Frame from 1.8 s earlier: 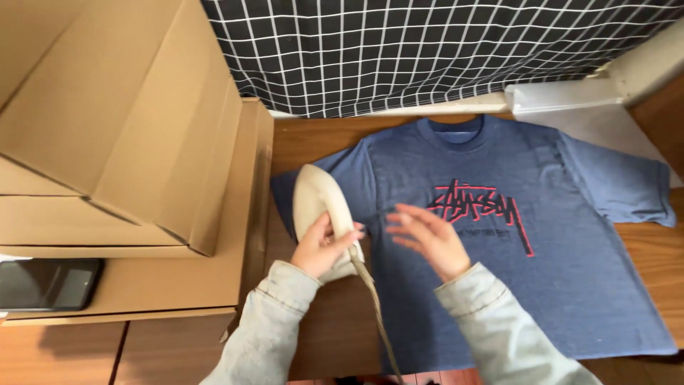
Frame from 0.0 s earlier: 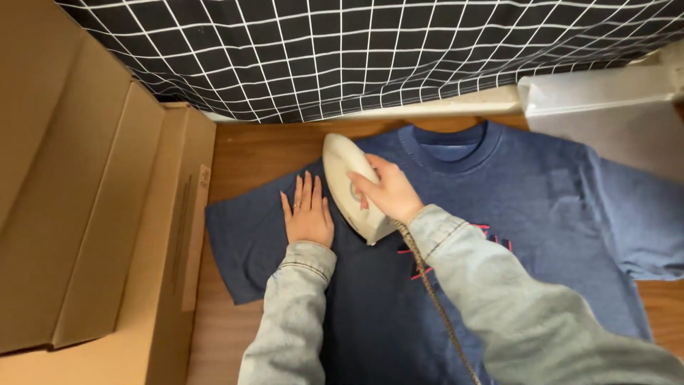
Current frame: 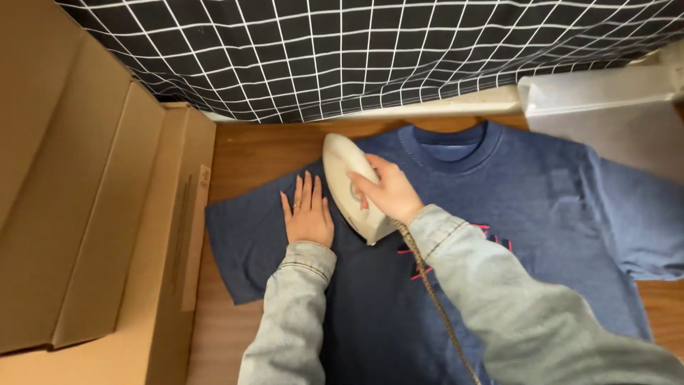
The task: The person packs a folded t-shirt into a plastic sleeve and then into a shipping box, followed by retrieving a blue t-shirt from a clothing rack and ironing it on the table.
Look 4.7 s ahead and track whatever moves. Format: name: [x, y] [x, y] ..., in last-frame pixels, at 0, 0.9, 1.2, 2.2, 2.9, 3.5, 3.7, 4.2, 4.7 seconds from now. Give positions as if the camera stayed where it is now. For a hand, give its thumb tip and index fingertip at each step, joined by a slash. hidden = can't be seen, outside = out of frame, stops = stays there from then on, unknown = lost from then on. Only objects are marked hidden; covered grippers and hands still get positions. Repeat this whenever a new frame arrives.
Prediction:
white corded clothes iron: [356, 189] [596, 193] [587, 191] [364, 216] [343, 216] [363, 333] [414, 318] [672, 335] [652, 321]
left hand: [323, 197]/[317, 175] [309, 190]/[303, 176] [577, 192]/[550, 173] [378, 214]/[372, 211] [332, 296]/[331, 273] [336, 322]/[323, 289] [349, 321]/[332, 291] [333, 315]/[317, 285] [650, 334]/[620, 301]
right hand: [354, 176]/[356, 163] [617, 167]/[614, 164] [650, 187]/[613, 193] [605, 191]/[600, 190] [335, 222]/[350, 192] [365, 363]/[376, 315] [432, 343]/[448, 300] outside outside

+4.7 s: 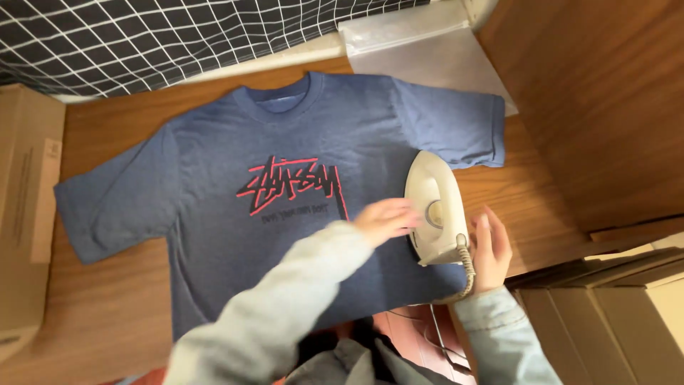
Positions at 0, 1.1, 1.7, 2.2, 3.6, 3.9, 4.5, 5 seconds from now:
white corded clothes iron: [436, 210] [160, 288] [174, 319] [298, 303] [441, 274] [319, 306] [163, 371] [409, 220]
left hand: [428, 218]/[421, 201] [163, 294]/[179, 278] [146, 339]/[138, 326] [194, 335]/[188, 309] [478, 296]/[462, 280] [328, 322]/[324, 305] [186, 382]/[193, 368] [433, 254]/[417, 234]
right hand: [480, 224]/[482, 214] [440, 234]/[453, 229] [170, 315]/[181, 309] [311, 305]/[328, 289] [482, 279]/[463, 266] [470, 280]/[461, 266] [457, 282]/[459, 271] [416, 222]/[418, 227]

